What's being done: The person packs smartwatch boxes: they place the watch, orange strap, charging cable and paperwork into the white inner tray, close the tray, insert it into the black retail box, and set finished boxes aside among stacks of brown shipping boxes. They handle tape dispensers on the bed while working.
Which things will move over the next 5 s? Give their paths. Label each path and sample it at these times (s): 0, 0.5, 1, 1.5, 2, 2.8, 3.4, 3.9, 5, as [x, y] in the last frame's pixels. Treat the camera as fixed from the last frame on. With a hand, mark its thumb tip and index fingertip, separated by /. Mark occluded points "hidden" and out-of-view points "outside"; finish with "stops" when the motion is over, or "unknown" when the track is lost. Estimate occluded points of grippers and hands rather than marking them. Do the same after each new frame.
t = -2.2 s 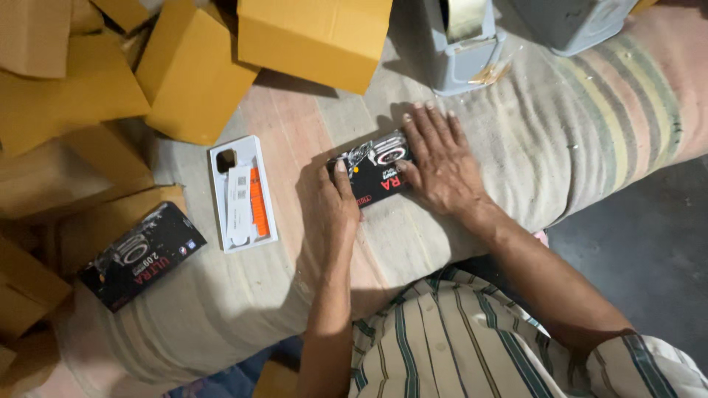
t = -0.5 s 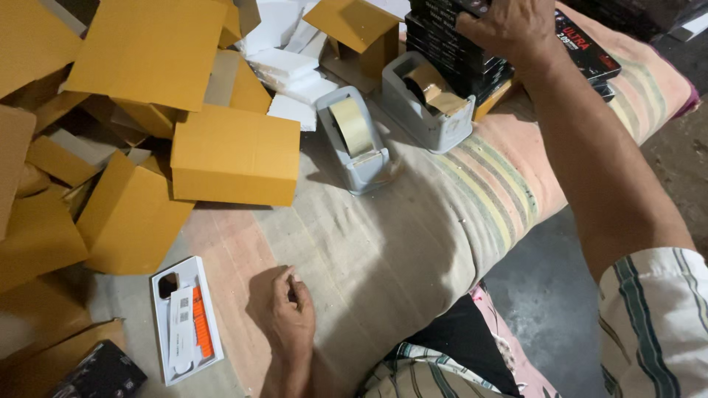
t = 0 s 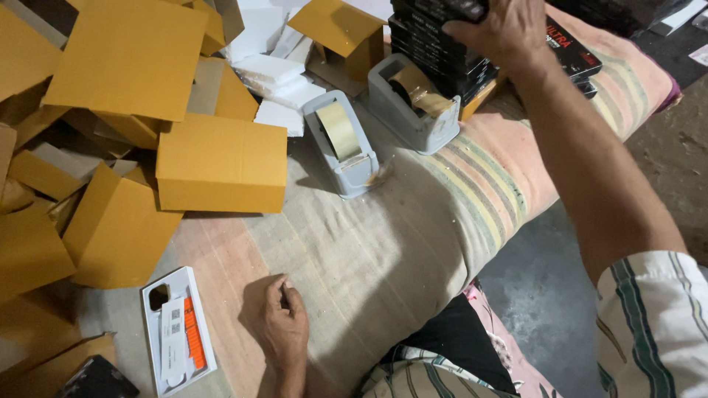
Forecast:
black ULTRA box sleeve: [97, 381] [97, 381] [97, 381] [97, 381] [97, 381] outside [175, 365] [201, 325] [172, 342]
white inner tray: [178, 332] [178, 332] [178, 332] [185, 320] [253, 279] [331, 234] [330, 235] [328, 236] [369, 198]
smartwatch body: [158, 296] [158, 296] [158, 296] [163, 292] [234, 257] hidden hidden hidden [313, 205]
orange watch strap: [194, 334] [194, 334] [194, 334] [200, 321] [265, 289] hidden hidden hidden [308, 253]
white paper leaflet: [173, 337] [173, 337] [173, 337] [183, 326] [247, 287] hidden hidden hidden [335, 246]
left hand: [287, 283]/[284, 277] [284, 285]/[281, 278] [294, 289]/[289, 278] [216, 330]/[157, 342] [291, 289]/[230, 282] [203, 340]/[119, 329] [171, 302]/[161, 299] [189, 280]/[144, 284] [285, 345]/[279, 338]

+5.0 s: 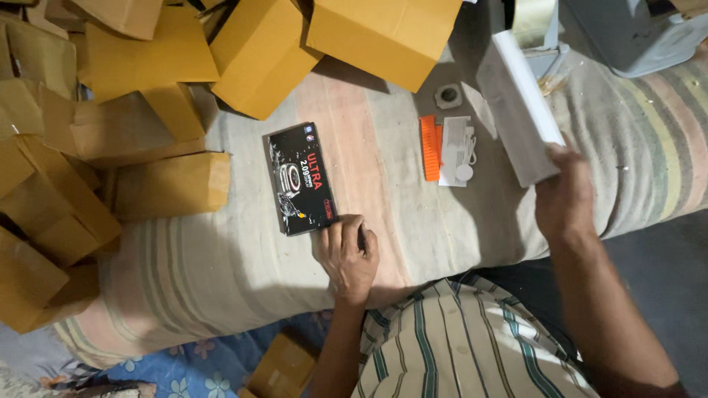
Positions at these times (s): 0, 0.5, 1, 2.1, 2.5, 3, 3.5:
white inner tray: [520, 108] [407, 157] [401, 162] stops
left hand: [361, 226]/[359, 217] [352, 235]/[349, 225] [268, 209]/[248, 201] [379, 124]/[357, 108] outside outside outside
right hand: [555, 147]/[539, 121] [453, 177]/[405, 181] [475, 201]/[475, 195] [454, 193]/[456, 180] [444, 199]/[446, 185] [446, 205]/[449, 190] [448, 202]/[452, 188]

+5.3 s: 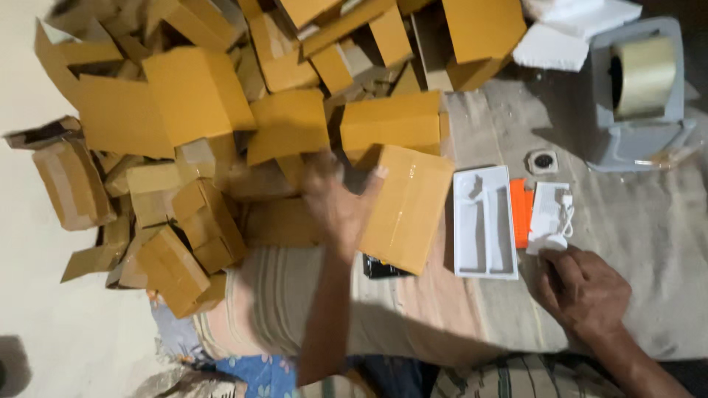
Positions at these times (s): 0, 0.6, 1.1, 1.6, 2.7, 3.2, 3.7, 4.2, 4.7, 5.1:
black ULTRA box sleeve: [384, 265] [384, 265] [384, 265] [384, 265] [384, 265] [384, 265] [387, 224] [400, 223] [400, 223] [390, 223]
tan taped cardboard box: [404, 208] [445, 242] [231, 384] [278, 276] outside hidden hidden hidden hidden hidden
yellow carton with taped end: [393, 126] [393, 126] [393, 126] [393, 126] [393, 126] [393, 126] [393, 126] [374, 119] [376, 131] [381, 132]
left hand: [371, 170]/[314, 150] [479, 288]/[427, 211] [391, 324]/[294, 317] [296, 263]/[244, 255] [83, 169]/[18, 177] [404, 283]/[392, 262] [412, 252]/[406, 233] [401, 122]/[429, 86] [466, 134]/[470, 104] [393, 225]/[379, 206]
right hand: [542, 266]/[547, 254] [541, 266]/[545, 253] [564, 280]/[541, 259] [564, 267]/[546, 256] [560, 261]/[554, 251] [556, 265]/[563, 256] [548, 267]/[552, 255] [536, 271]/[541, 258] [524, 271]/[529, 258] [566, 251]/[571, 237]

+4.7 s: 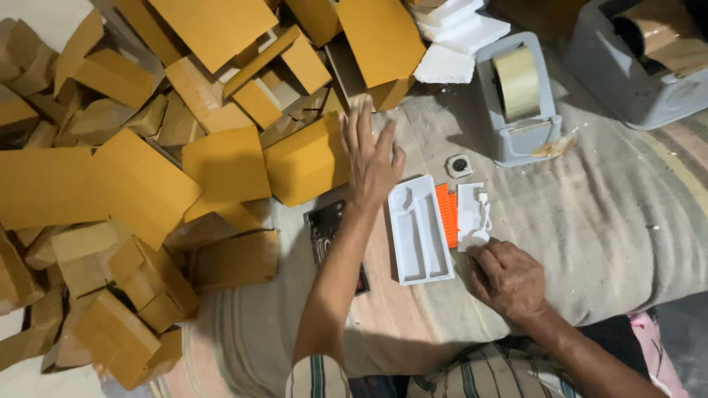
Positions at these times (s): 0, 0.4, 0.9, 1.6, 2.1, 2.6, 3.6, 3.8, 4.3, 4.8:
black ULTRA box sleeve: [330, 243] [336, 244] [338, 249] [338, 249] [338, 249] [342, 240] [346, 239] [355, 250] [340, 249] [346, 252]
white inner tray: [420, 230] [420, 230] [419, 228] [414, 220] stops
smartwatch body: [458, 166] [458, 166] [458, 166] [458, 166] [462, 164] [486, 164] [445, 191] [449, 190] [470, 210] [452, 223]
left hand: [396, 147]/[394, 120] [345, 244]/[327, 228] [470, 272]/[417, 226] [470, 258]/[404, 232] [469, 260]/[407, 236] [368, 259]/[335, 240] [377, 269]/[343, 246] [407, 257]/[379, 235] [371, 254]/[346, 236] [407, 219]/[440, 204]
right hand: [470, 264]/[471, 251] [500, 240]/[501, 226] [507, 251]/[512, 226] [474, 222]/[468, 191] [465, 169]/[470, 144] [523, 144]/[500, 141] [508, 159]/[449, 164] [512, 161]/[451, 164] [498, 159]/[434, 176] [468, 179]/[418, 160]

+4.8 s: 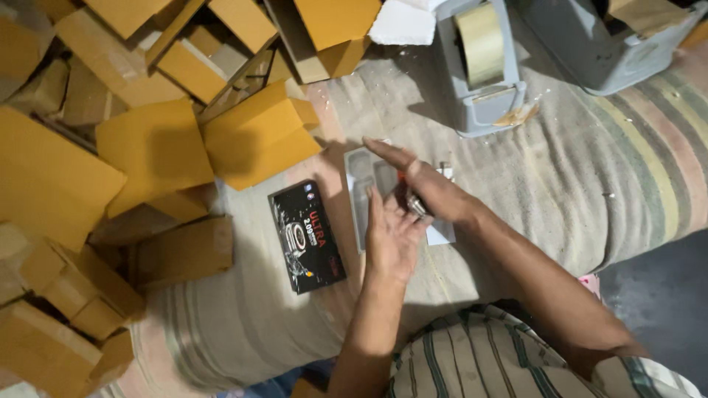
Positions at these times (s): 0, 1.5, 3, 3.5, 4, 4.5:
smartwatch body: [417, 205] [452, 217] [430, 227] [441, 223] [449, 227] [433, 234]
left hand: [370, 195]/[402, 177] [436, 234]/[413, 200] [365, 215]/[416, 201] [386, 213]/[416, 190] [434, 245]/[417, 200] [426, 241]/[407, 216]
right hand: [431, 153]/[378, 132] [464, 156]/[374, 154] [501, 231]/[451, 191] [481, 234]/[427, 201] [498, 197]/[418, 196] [482, 202]/[411, 197]

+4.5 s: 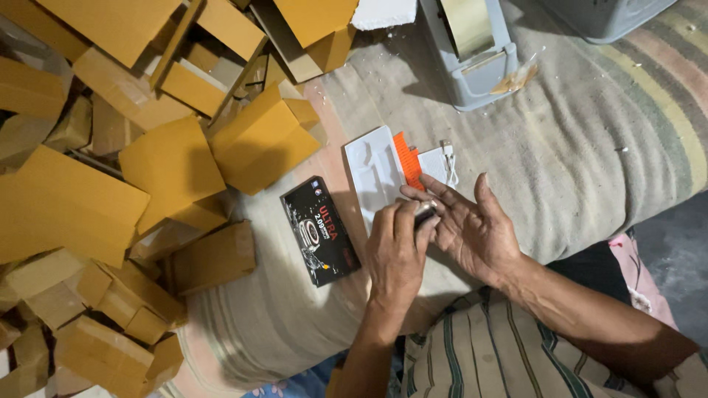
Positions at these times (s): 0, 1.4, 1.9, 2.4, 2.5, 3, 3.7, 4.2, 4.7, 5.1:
white inner tray: [376, 177] [376, 177] [379, 181] [384, 191] [391, 189] [405, 181] [397, 179] stops
smartwatch body: [424, 213] [358, 150] [369, 157] stops
orange watch strap: [408, 160] [408, 160] [408, 160] [402, 155] [409, 153] [426, 143] stops
left hand: [439, 222]/[416, 199] [368, 166]/[363, 139] [377, 192]/[368, 163] [384, 214]/[370, 192] [392, 212]/[376, 190] [415, 201]/[402, 178] [487, 120]/[506, 102] [477, 101]/[507, 97] [485, 82]/[489, 94] [492, 91]/[491, 92]
right hand: [491, 176]/[420, 179] [464, 209]/[465, 180] [434, 226]/[436, 185] [424, 196]/[412, 164] [432, 192]/[419, 159] [495, 139]/[490, 109] [509, 49]/[531, 4] [521, 88]/[545, 58] [510, 102]/[514, 101] [495, 112]/[503, 106]

